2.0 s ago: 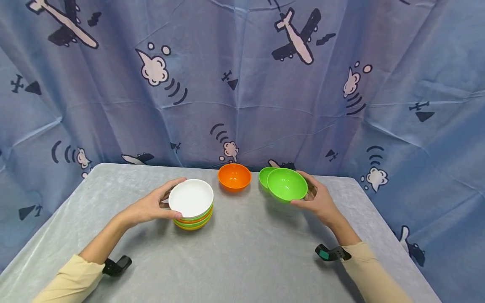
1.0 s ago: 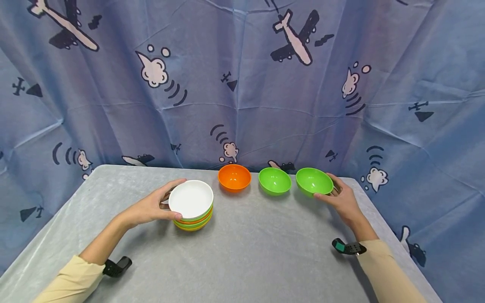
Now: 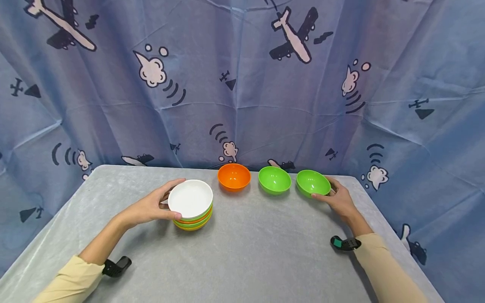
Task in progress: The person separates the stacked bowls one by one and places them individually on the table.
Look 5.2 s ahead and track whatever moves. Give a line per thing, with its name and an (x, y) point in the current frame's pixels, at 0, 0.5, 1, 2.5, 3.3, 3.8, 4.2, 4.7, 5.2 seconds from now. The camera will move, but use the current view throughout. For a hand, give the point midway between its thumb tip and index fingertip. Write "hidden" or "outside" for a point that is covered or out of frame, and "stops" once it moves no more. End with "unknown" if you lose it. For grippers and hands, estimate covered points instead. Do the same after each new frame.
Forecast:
right hand: (326, 185) (327, 185) (335, 179) (304, 174) (282, 175) (273, 175) (264, 175) (251, 178) (238, 181)

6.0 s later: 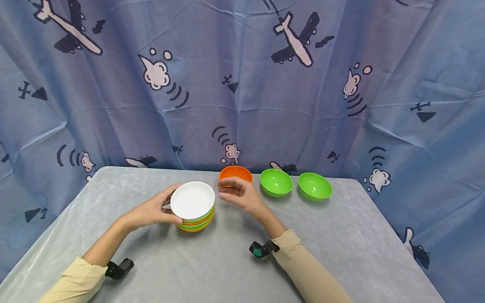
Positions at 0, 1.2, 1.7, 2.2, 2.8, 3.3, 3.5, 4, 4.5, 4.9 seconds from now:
white plastic bowl: (192, 201) (192, 201) (193, 200) (193, 200) (198, 191) (208, 185) (217, 184) (233, 188) (248, 192) (259, 194)
right hand: (228, 189) (209, 198) (208, 198) (208, 197) (214, 188) (225, 184) (233, 184) (248, 187) (262, 191) (274, 193)

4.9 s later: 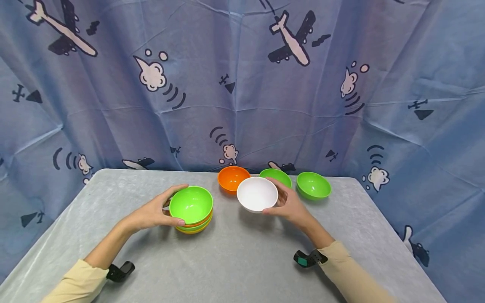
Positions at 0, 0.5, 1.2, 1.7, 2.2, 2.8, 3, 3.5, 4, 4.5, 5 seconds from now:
white plastic bowl: (258, 194) (280, 195) (304, 195) (328, 191) (344, 189) (356, 190) (355, 190) stops
right hand: (272, 193) (294, 195) (318, 195) (339, 192) (358, 190) (368, 189) (367, 190) (364, 192) (366, 193) (370, 186) (353, 180)

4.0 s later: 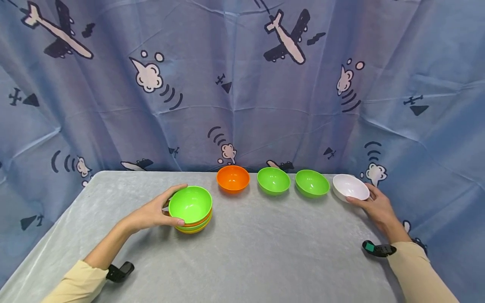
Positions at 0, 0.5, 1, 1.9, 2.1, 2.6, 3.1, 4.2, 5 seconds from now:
right hand: (364, 190) (368, 183) (351, 177) (318, 182) (313, 181) (298, 182) (280, 184) (234, 193) (208, 201)

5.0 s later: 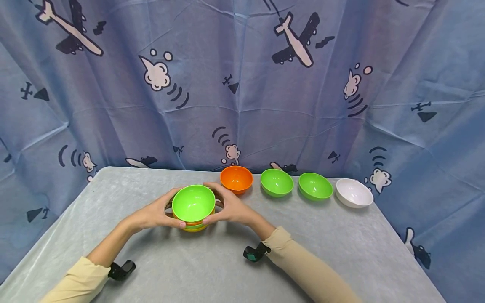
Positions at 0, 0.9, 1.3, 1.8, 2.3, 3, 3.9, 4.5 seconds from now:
green plastic bowl: (193, 204) (194, 203) (198, 195) (212, 191) (227, 191) (255, 191) (289, 194) (312, 200)
right hand: (212, 201) (207, 200) (212, 193) (226, 189) (239, 190) (267, 189) (301, 193) (323, 199)

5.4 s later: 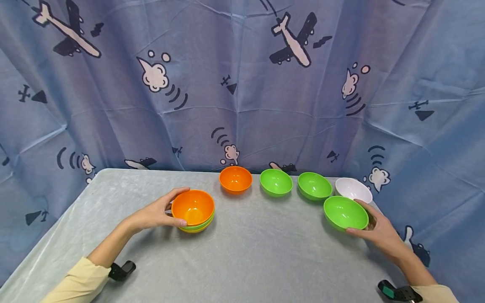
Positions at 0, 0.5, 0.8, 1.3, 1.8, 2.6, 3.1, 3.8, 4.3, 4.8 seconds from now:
green plastic bowl: (346, 214) (362, 221) (366, 224) stops
right hand: (357, 212) (372, 217) (377, 222) (380, 224) (388, 211) (374, 198) (351, 192) (323, 185) (307, 182) (291, 184)

